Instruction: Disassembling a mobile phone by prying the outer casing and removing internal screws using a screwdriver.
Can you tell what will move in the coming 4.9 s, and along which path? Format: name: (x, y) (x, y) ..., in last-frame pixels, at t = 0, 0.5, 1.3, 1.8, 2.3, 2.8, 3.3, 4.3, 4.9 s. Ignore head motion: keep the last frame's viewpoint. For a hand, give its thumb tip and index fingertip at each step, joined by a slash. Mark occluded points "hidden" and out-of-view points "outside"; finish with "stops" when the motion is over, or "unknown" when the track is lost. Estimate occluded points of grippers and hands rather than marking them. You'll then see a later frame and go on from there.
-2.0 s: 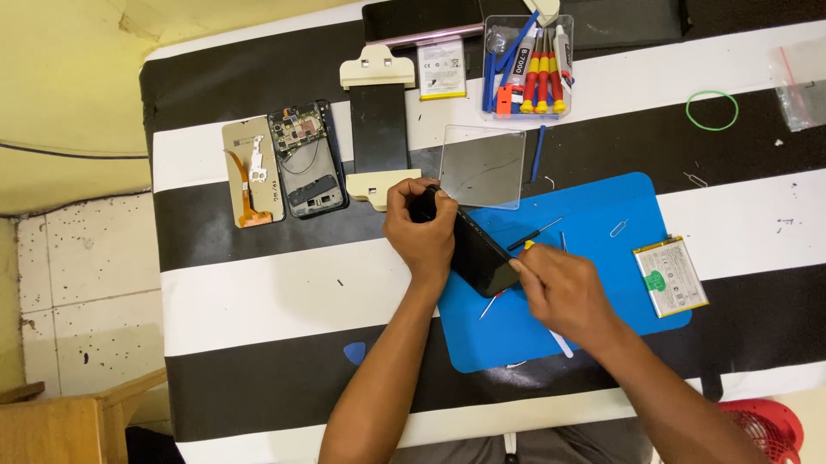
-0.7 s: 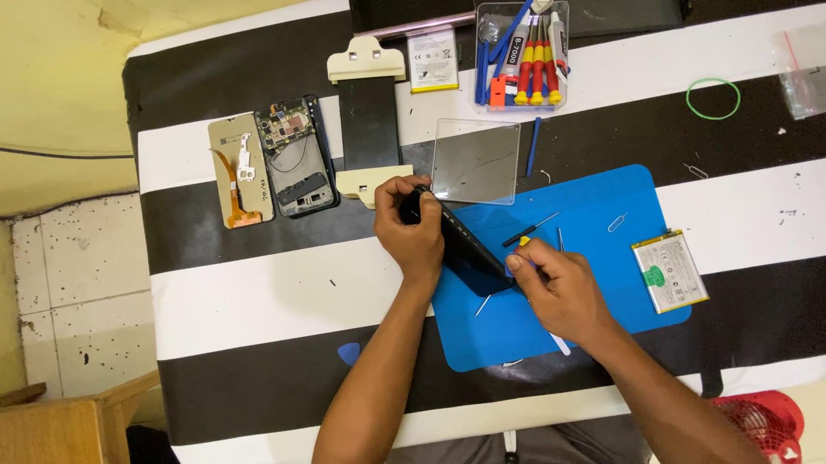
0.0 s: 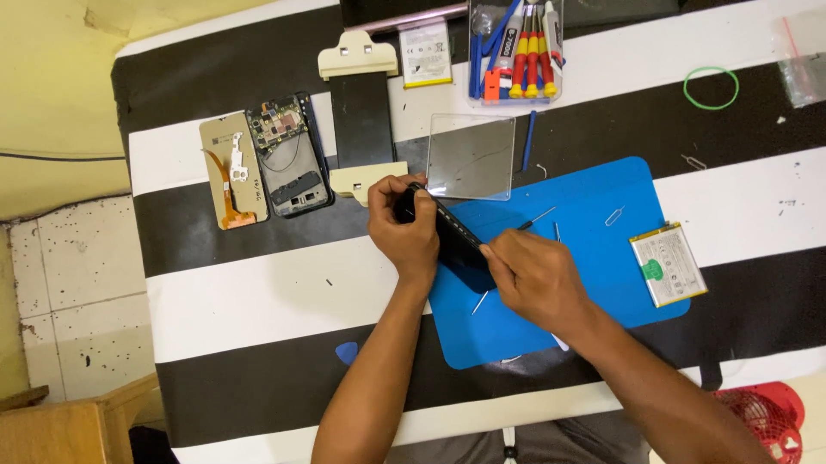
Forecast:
black smartphone body: (456, 242) (464, 248) (462, 249) (465, 248) (460, 248) (464, 248) (453, 247) (445, 203) (442, 200)
blue triangular pry pick: hidden hidden hidden (516, 272) (527, 278) (544, 275) (545, 244) stops
left hand: (424, 188)/(406, 194) (432, 189)/(415, 193) (429, 188)/(411, 193) (431, 188)/(413, 192) (429, 187)/(413, 189) (423, 184)/(424, 173) (418, 194)/(418, 182) (435, 191)/(440, 166) (431, 187)/(434, 183)
right hand: (485, 242)/(497, 273) (511, 269)/(521, 298) (504, 269)/(508, 277) (524, 264)/(512, 272) (515, 276)/(510, 274) (531, 273)/(517, 264) (490, 308)/(495, 269) (618, 231)/(603, 216) (633, 242)/(613, 223)

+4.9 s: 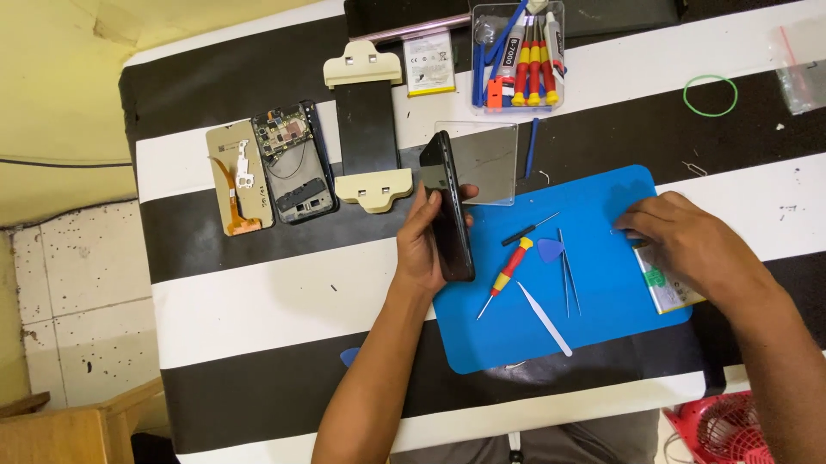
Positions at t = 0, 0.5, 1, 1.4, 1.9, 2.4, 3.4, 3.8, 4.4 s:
metal SIM ejector pin: hidden hidden (491, 242) (492, 245) (491, 245) (491, 244) (490, 244) (485, 236) (523, 229)
left hand: (437, 193)/(440, 189) (442, 194)/(448, 183) (450, 198)/(454, 181) (445, 196)/(449, 183) (443, 195)/(446, 179) (445, 196)/(448, 184) (448, 195)/(449, 182) (445, 194)/(447, 181) (444, 194)/(406, 158)
right hand: (637, 248)/(617, 229) (643, 261)/(609, 226) (501, 237)/(504, 225) (503, 238)/(502, 228) (502, 236)/(501, 229) (501, 238)/(502, 232) (498, 238)/(496, 235) (489, 238)/(486, 239) (524, 220)/(521, 210)

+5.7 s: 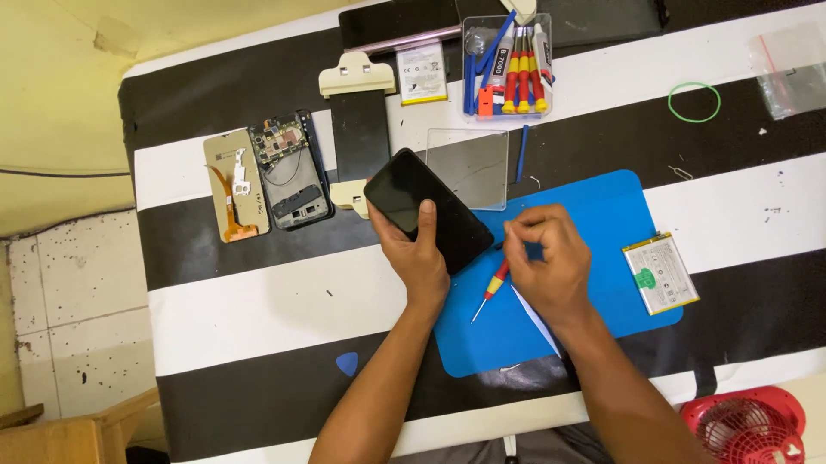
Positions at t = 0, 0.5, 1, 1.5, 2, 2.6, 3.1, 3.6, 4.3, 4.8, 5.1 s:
black smartphone body: (430, 210) (445, 208) (449, 210) (452, 213) (435, 204) (440, 207) (448, 212) (443, 200) (446, 203) stops
blue triangular pry pick: hidden hidden hidden hidden (539, 252) (539, 252) (539, 252) (539, 252) (532, 250) (538, 228) (492, 214)
metal SIM ejector pin: (502, 240) (520, 234) (538, 228) (554, 222) stops
small black SIM tray: hidden hidden hidden (496, 248) (530, 226) (574, 159) stops
left hand: (429, 201)/(365, 184) (445, 203)/(389, 170) (455, 206)/(398, 157) (458, 207)/(409, 151) (437, 192)/(387, 154) (443, 198)/(407, 161) (431, 201)/(418, 164) (440, 192)/(410, 157) (445, 199)/(435, 171) (452, 198)/(434, 174) (453, 201)/(433, 173)
right hand: (511, 222)/(516, 235) (514, 237)/(520, 228) (494, 247)/(503, 215) (501, 253)/(496, 232) (544, 214)/(540, 221) (616, 165)/(638, 148) (498, 231)/(494, 237) (547, 269)/(569, 267) (536, 260)/(538, 247) (537, 234)/(547, 230) (497, 213)/(501, 205)

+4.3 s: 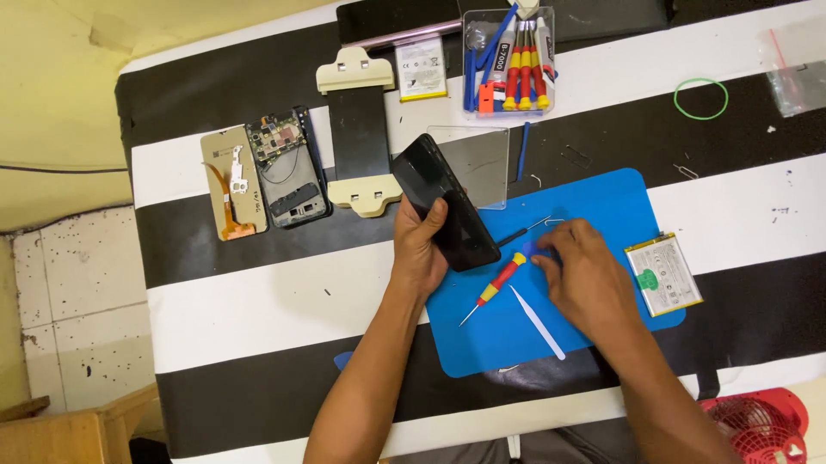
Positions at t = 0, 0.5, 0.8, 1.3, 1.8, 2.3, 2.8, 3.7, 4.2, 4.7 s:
black smartphone body: (447, 202) (447, 202) (447, 206) (446, 207) (442, 211) (444, 210) (440, 207) (439, 208) (444, 216) (448, 219)
blue triangular pry pick: (534, 250) (541, 228) (494, 214) (490, 214) (496, 221) (502, 227) (507, 233) (519, 219) hidden hidden
left hand: (446, 198)/(436, 169) (453, 198)/(435, 173) (454, 201)/(434, 172) (454, 202)/(436, 178) (435, 200)/(431, 183) (418, 201)/(424, 182) (407, 199)/(413, 174) (392, 196)/(420, 172) (386, 219)/(454, 180) (397, 240)/(459, 189)
right hand: (539, 260)/(541, 247) (540, 234)/(550, 231) (499, 212)/(503, 204) (496, 216)/(497, 214) (497, 238)/(495, 235) (505, 235)/(500, 237) (507, 236)/(504, 234) (527, 216)/(516, 210) (472, 261)/(500, 206) (460, 276)/(495, 229)

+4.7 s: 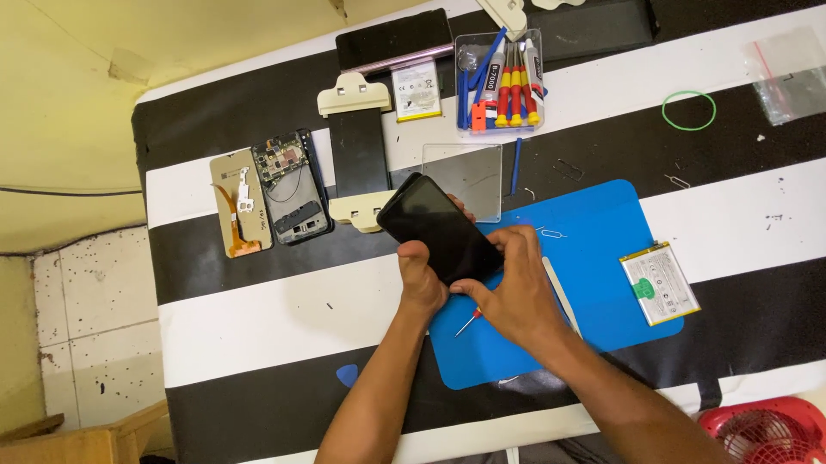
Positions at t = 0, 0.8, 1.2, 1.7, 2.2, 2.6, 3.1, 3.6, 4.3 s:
black smartphone body: (443, 231) (558, 168) (579, 152) (557, 156) (462, 203) (475, 222) (438, 198) (445, 203) (460, 209)
dark phone back cover: (403, 192) (435, 230) (403, 208) (347, 162) (483, 23) (578, 63) (597, 141) (611, 242) (605, 212)
left hand: (393, 251)/(452, 201) (403, 215)/(447, 194) (407, 209)/(378, 186) (339, 161)/(303, 150) outside (590, 23)/(593, 15) (637, 113)/(635, 121) (643, 232)/(656, 227) (381, 235)/(422, 255)
right hand: (457, 285)/(489, 239) (576, 196)/(561, 191) (590, 188)/(583, 189) (572, 187)/(565, 183) (492, 217)/(500, 202) (483, 221)/(490, 206) (491, 219)/(488, 203) (501, 215)/(495, 215) (504, 222)/(518, 214)

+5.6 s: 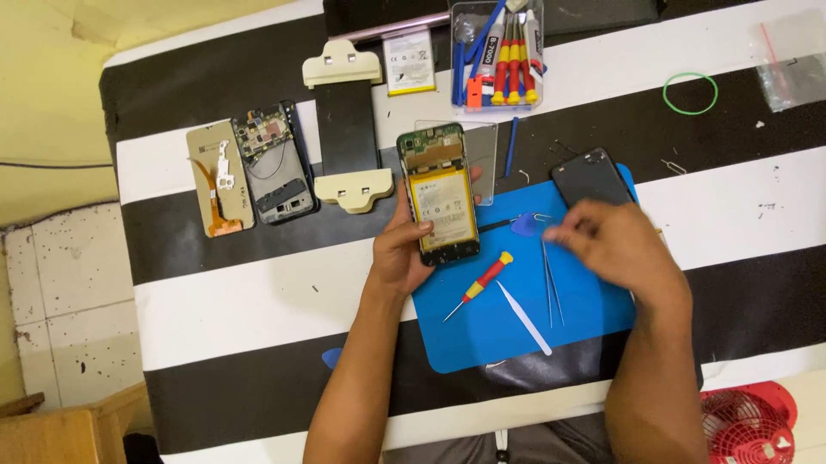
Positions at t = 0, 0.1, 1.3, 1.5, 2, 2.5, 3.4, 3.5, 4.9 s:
black smartphone body: (438, 195) (443, 197) (451, 208) (451, 210) (455, 216) (459, 218) stops
left hand: (435, 227)/(426, 160) (435, 224)/(426, 161) (425, 212)/(448, 172) (429, 217)/(447, 178) (441, 219)/(455, 180) (452, 221)/(459, 181) (459, 219)/(463, 179) (460, 219)/(462, 180) (463, 226)/(465, 182)
right hand: (545, 236)/(561, 239) (539, 250)/(558, 255) (532, 224)/(548, 236) (537, 227)/(547, 233) (540, 219)/(556, 238) (528, 219)/(545, 238) (522, 223)/(530, 237) (521, 224)/(528, 237) (522, 224)/(524, 233)

